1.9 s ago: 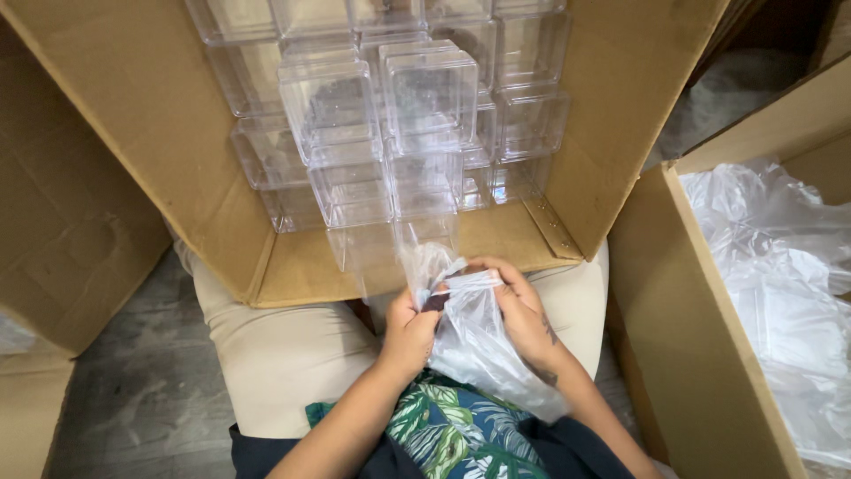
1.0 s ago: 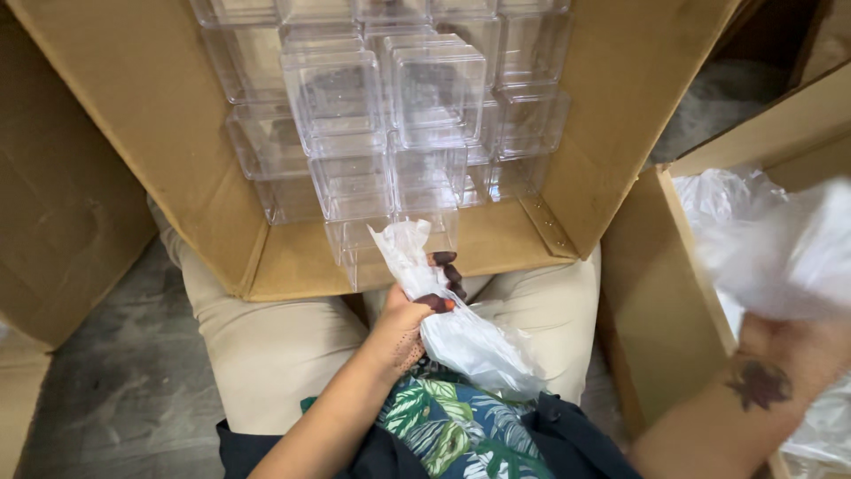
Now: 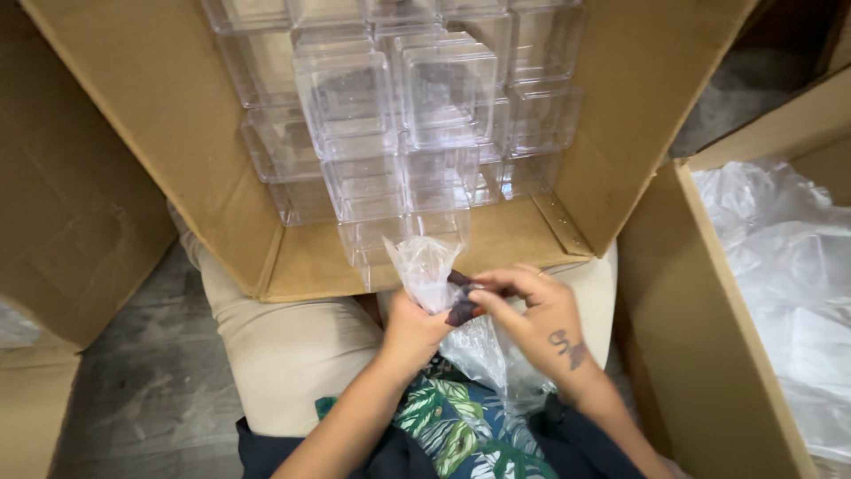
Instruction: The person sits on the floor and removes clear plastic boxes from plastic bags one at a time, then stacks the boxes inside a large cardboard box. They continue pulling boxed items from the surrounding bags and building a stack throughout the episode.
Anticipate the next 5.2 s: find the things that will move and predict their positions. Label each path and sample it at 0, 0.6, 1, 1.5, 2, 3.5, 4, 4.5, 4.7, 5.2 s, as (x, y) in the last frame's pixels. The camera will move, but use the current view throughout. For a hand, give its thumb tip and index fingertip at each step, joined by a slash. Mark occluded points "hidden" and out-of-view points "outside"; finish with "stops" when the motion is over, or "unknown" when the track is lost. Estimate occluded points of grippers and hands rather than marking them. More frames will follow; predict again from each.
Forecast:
bunch of clear plastic bags: (452, 313) (451, 313) (397, 266) (331, 279) (375, 278) (419, 306) (415, 306) (414, 290) (395, 270) (379, 121)
clear plastic bag: hidden (473, 340) (469, 335) (413, 301) (430, 319) (781, 228) stops
clear plastic box: hidden hidden hidden (441, 244) (431, 297) hidden hidden hidden hidden hidden
clear plastic bag: hidden hidden hidden hidden hidden hidden (445, 328) (447, 333) (457, 327) (456, 166)
left hand: (472, 305)/(463, 286) (457, 301)/(459, 286) (415, 277)/(422, 290) (366, 272)/(334, 262) (390, 273)/(400, 270) (426, 291)/(419, 268) (426, 286)/(423, 267) (432, 285)/(436, 284) (414, 279)/(425, 279) (431, 129)/(403, 118)
right hand: (476, 297)/(477, 276) (485, 302)/(479, 293) (551, 254)/(527, 294) (439, 255)/(448, 214) (444, 268)/(438, 256) (670, 231)/(730, 217) (450, 291)/(450, 265) (466, 272)/(449, 286) (514, 243)/(507, 285) (494, 78)/(505, 45)

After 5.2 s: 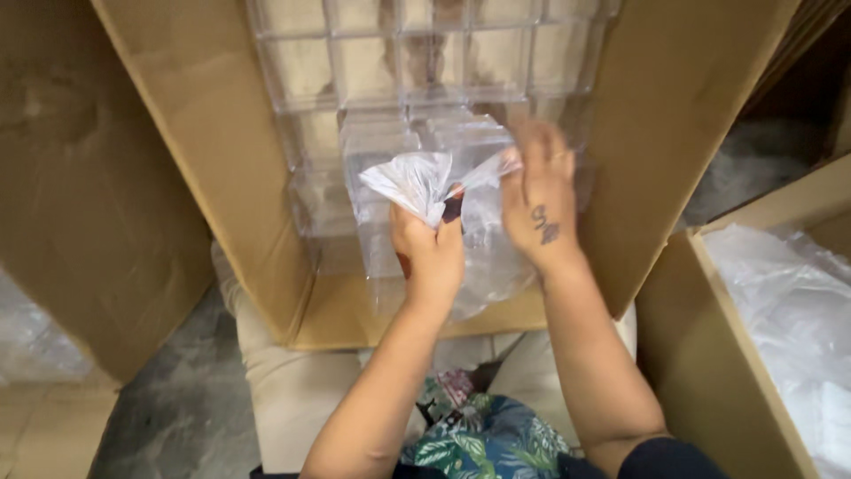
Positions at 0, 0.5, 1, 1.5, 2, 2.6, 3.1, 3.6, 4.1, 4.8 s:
bunch of clear plastic bags: (412, 189) (473, 217) (477, 291) (470, 321) (477, 343) (497, 366) (472, 377) (472, 383) (486, 391) (485, 392)
clear plastic bag: (481, 233) (514, 258) (544, 349) (595, 319) (662, 327) (780, 341) stops
clear plastic box: (472, 166) (510, 217) (534, 312) (632, 308) (692, 319) (797, 339) stops
clear plastic bag: hidden hidden hidden hidden hidden (494, 321) (515, 333) (512, 336) (492, 357) (491, 365)
left hand: (458, 197)/(433, 187) (497, 217)/(475, 179) (500, 294)/(499, 283) (494, 299)/(494, 272) (462, 322)/(477, 249) (512, 364)/(518, 355) (443, 328)/(447, 288) (487, 345)/(475, 291) (463, 324)/(462, 305) (468, 328)/(476, 310)
right hand: (515, 157)/(525, 130) (565, 213)/(551, 170) (550, 260)/(525, 273) (699, 270)/(679, 291) outside (515, 295)/(499, 293) (576, 279)/(568, 275) (518, 300)/(529, 272) (515, 317)/(520, 307) (528, 303)/(514, 321)

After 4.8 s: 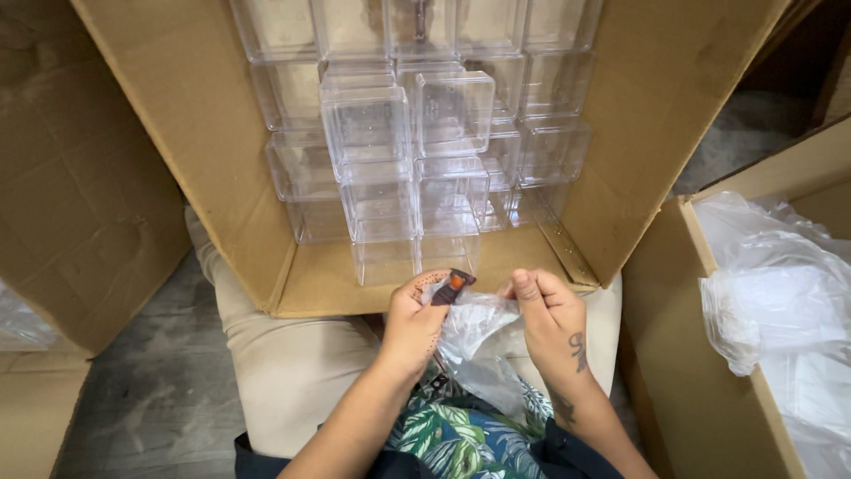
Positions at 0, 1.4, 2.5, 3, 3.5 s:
bunch of clear plastic bags: (472, 359) (449, 363) (435, 301) (454, 327) (448, 326)
clear plastic bag: (479, 333) (469, 303) (464, 292) (497, 340) (613, 282)
clear plastic box: (452, 197) (452, 197) (474, 232) (507, 264) (665, 286)
left hand: (456, 296)/(464, 278) (423, 295)/(431, 271) (451, 241)/(451, 228) (469, 280)/(468, 255) (450, 269)/(443, 243)
right hand: (517, 270)/(503, 288) (519, 241)/(497, 272) (505, 240)/(511, 203) (548, 286)/(538, 225) (747, 272)/(723, 280)

